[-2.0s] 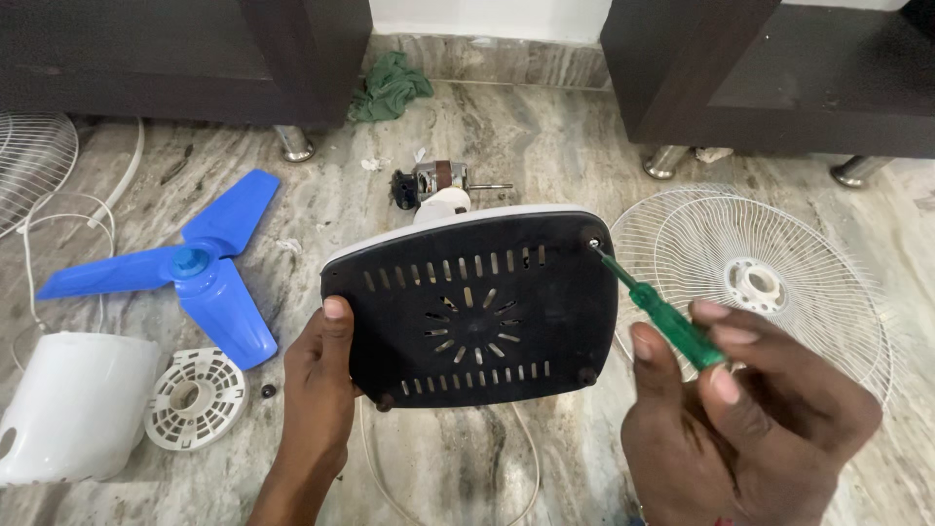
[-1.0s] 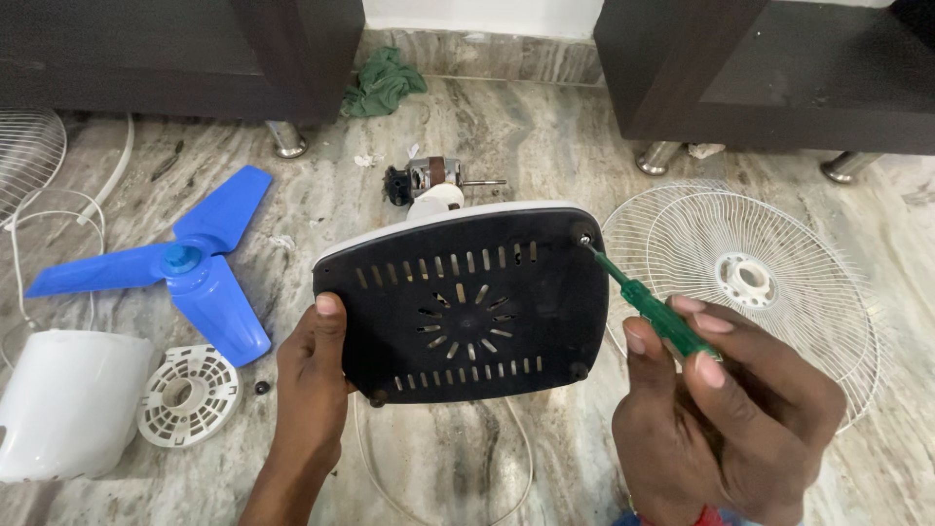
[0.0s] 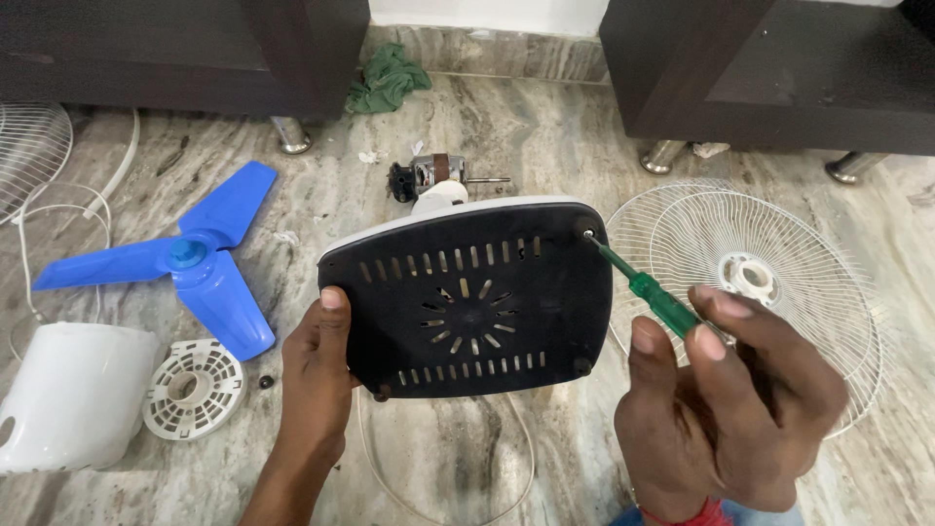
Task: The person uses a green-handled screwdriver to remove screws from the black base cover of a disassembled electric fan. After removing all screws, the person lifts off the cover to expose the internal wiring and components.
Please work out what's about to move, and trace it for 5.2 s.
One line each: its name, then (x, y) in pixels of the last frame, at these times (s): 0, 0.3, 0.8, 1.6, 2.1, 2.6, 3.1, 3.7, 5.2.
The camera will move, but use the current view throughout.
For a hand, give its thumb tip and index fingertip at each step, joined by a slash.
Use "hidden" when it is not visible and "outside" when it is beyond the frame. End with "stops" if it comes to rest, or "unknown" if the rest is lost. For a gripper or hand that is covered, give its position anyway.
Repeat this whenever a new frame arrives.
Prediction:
green-handled screwdriver: (654, 297) (661, 303) (653, 299) (648, 301) (680, 298) (779, 299) (637, 310) (633, 312) (671, 301)
black rubber foot with screw: (586, 228) (586, 228) (586, 228) (586, 228) (586, 228) (586, 228) (586, 228) (590, 244) (623, 254)
left hand: (327, 295)/(376, 307) (329, 291)/(378, 303) (331, 292)/(378, 310) (328, 293)/(378, 312) (328, 291)/(374, 310) (327, 292)/(373, 310) (329, 294)/(379, 317) (334, 296)/(379, 319) (344, 304)/(386, 320)
right hand: (649, 322)/(698, 325) (666, 323)/(756, 323) (669, 333)/(690, 330) (630, 324)/(688, 334) (706, 313)/(766, 315) (738, 275)/(784, 249) (562, 265)/(609, 220) (587, 252)/(601, 233) (625, 264)/(629, 247)

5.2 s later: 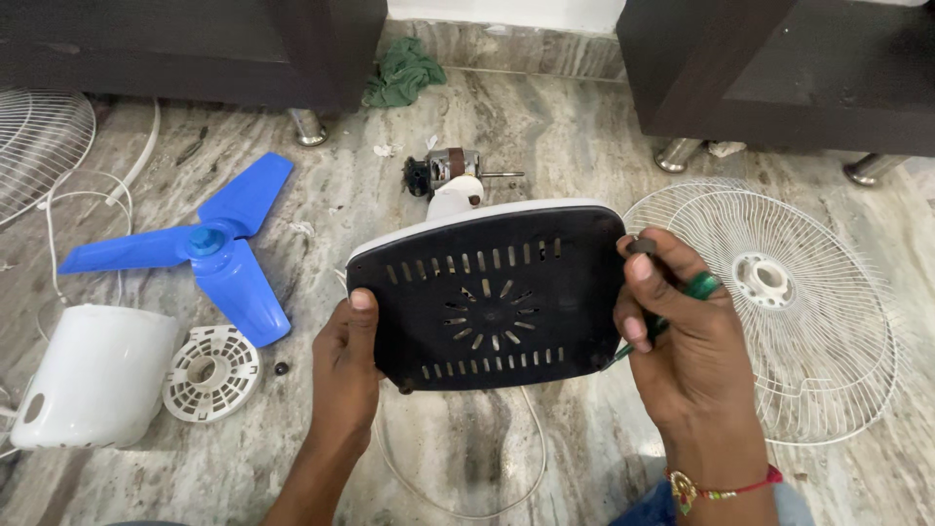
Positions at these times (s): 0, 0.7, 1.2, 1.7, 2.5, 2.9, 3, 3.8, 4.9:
fan body with black base: (486, 295) (482, 298) (481, 307) (467, 313) (458, 313) stops
green-handled screwdriver: (687, 295) (646, 296) (641, 315) (597, 345) (556, 400) (564, 388) (570, 381) (545, 384) (558, 368)
black rubber foot with screw: (640, 247) (595, 259) (570, 277) (534, 305) (491, 345) (482, 346) (482, 347) (486, 356) (491, 366)
left hand: (358, 293)/(398, 310) (405, 304)/(416, 301) (413, 323)/(419, 320) (408, 342)/(375, 299) (484, 364)/(495, 339) (474, 358)/(482, 340) (472, 358)/(479, 342) (480, 373)/(484, 335) (478, 372)/(493, 351)
right hand: (641, 258)/(645, 241) (586, 272)/(602, 255) (562, 288)/(577, 272) (533, 313)/(544, 294) (501, 355)/(504, 344) (509, 355)/(510, 332) (514, 346)/(515, 327) (498, 362)/(503, 346) (510, 358)/(504, 358)

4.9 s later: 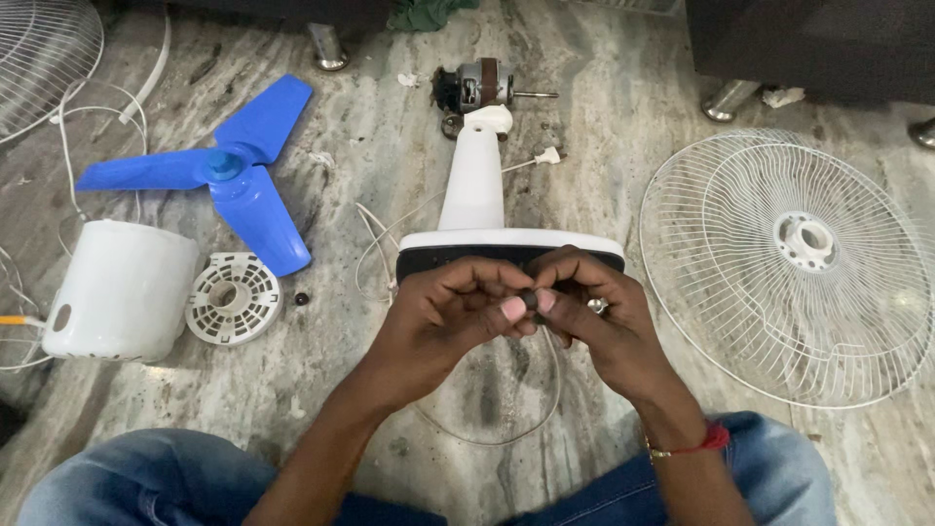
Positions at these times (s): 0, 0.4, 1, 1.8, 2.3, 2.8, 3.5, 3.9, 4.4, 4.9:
green-handled screwdriver: (596, 307) (577, 321) (616, 299) (613, 299) (611, 300) (611, 298) (612, 298) (613, 299) (625, 296) (688, 268)
black rubber foot with screw: (527, 298) (496, 304) (295, 255) (302, 272) (311, 271) hidden hidden hidden hidden (259, 280)
left hand: (513, 303)/(530, 284) (480, 303)/(490, 287) (286, 247)/(291, 254) (302, 274)/(303, 264) (313, 271)/(308, 265) (310, 275)/(304, 268) (289, 278)/(302, 273) (285, 279)/(297, 274) (324, 232)/(312, 215) (432, 274)/(375, 192)
right hand: (546, 293)/(538, 293) (565, 275)/(541, 286) (640, 246)/(598, 249) (629, 259)/(601, 247) (625, 257)/(600, 255) (627, 256)/(601, 254) (622, 259)/(601, 256) (624, 257)/(602, 254) (652, 268)/(623, 253) (619, 273)/(637, 234)

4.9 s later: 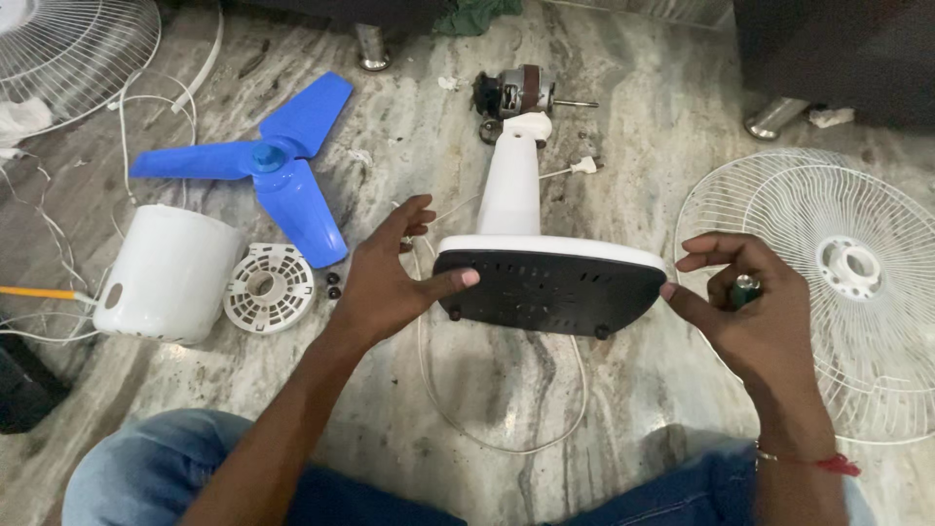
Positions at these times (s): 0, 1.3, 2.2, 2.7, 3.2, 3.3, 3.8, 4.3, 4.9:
fan body with black base: (538, 263) (594, 226) (588, 86) (618, 73) (626, 82) (626, 84) (626, 91) (635, 98) (633, 104)
green-handled screwdriver: (742, 291) (773, 264) (868, 247) (786, 300) (677, 356) (677, 349) (673, 360) (648, 370) (641, 351)
left hand: (476, 280)/(423, 195) (460, 227)/(501, 247) (417, 156)/(500, 172) (475, 189)/(513, 188) (491, 202)/(530, 208) (495, 208)/(528, 209) (497, 207)/(533, 208) (506, 213)/(540, 219) (502, 227)/(535, 226)
right hand: (667, 291)/(688, 252) (733, 213)/(740, 205) (902, 243)/(886, 204) (778, 302)/(816, 278) (667, 345)/(733, 328) (652, 340)/(704, 316) (647, 353)/(689, 321) (611, 356)/(667, 335) (727, 379)/(644, 342)

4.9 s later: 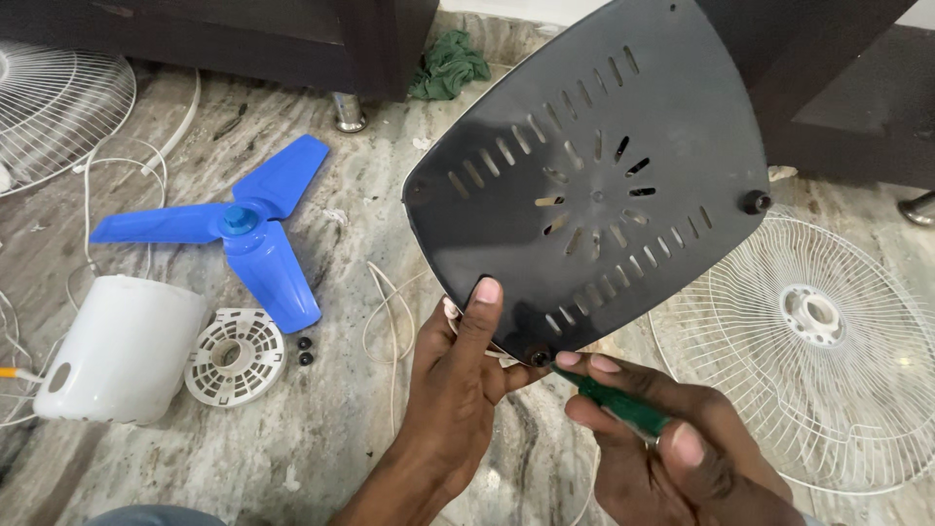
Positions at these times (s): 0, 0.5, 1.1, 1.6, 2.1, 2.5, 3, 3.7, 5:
fan body with black base: (587, 187) (583, 183) (578, 174) (581, 182) (575, 178) stops
green-handled screwdriver: (614, 403) (620, 405) (605, 422) (599, 425) (605, 408) (611, 411) (615, 411) (602, 407) (596, 405)
left hand: (480, 291)/(510, 287) (483, 277)/(512, 280) (470, 282)/(493, 299) (481, 276)/(513, 280) (472, 289)/(496, 298) (474, 280)/(502, 284) (471, 273)/(500, 279) (472, 269)/(500, 277) (472, 277)/(498, 283)
right hand: (692, 428)/(617, 394) (680, 420)/(608, 377) (651, 439)/(598, 381) (663, 468)/(634, 423) (575, 449)/(652, 460) (624, 405)/(680, 373) (631, 403)/(694, 400) (612, 406)/(649, 376) (612, 399)/(585, 356)

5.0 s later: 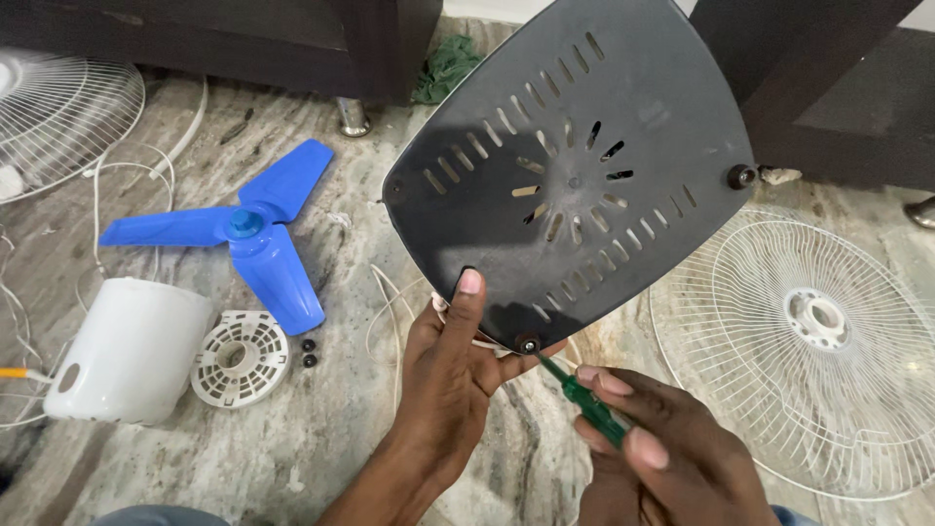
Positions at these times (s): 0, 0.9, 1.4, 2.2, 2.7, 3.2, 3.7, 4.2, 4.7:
green-handled screwdriver: (589, 405) (583, 390) (578, 394) (591, 392) (585, 387) (580, 394) (595, 388) (600, 381) (578, 384)
right hand: (605, 399)/(578, 355) (546, 430)/(612, 420) (559, 412)/(616, 396) (588, 401)/(648, 389) (585, 396)/(634, 396) (559, 396)/(613, 398) (589, 390)/(664, 365) (595, 393)/(712, 331) (560, 402)/(617, 403)

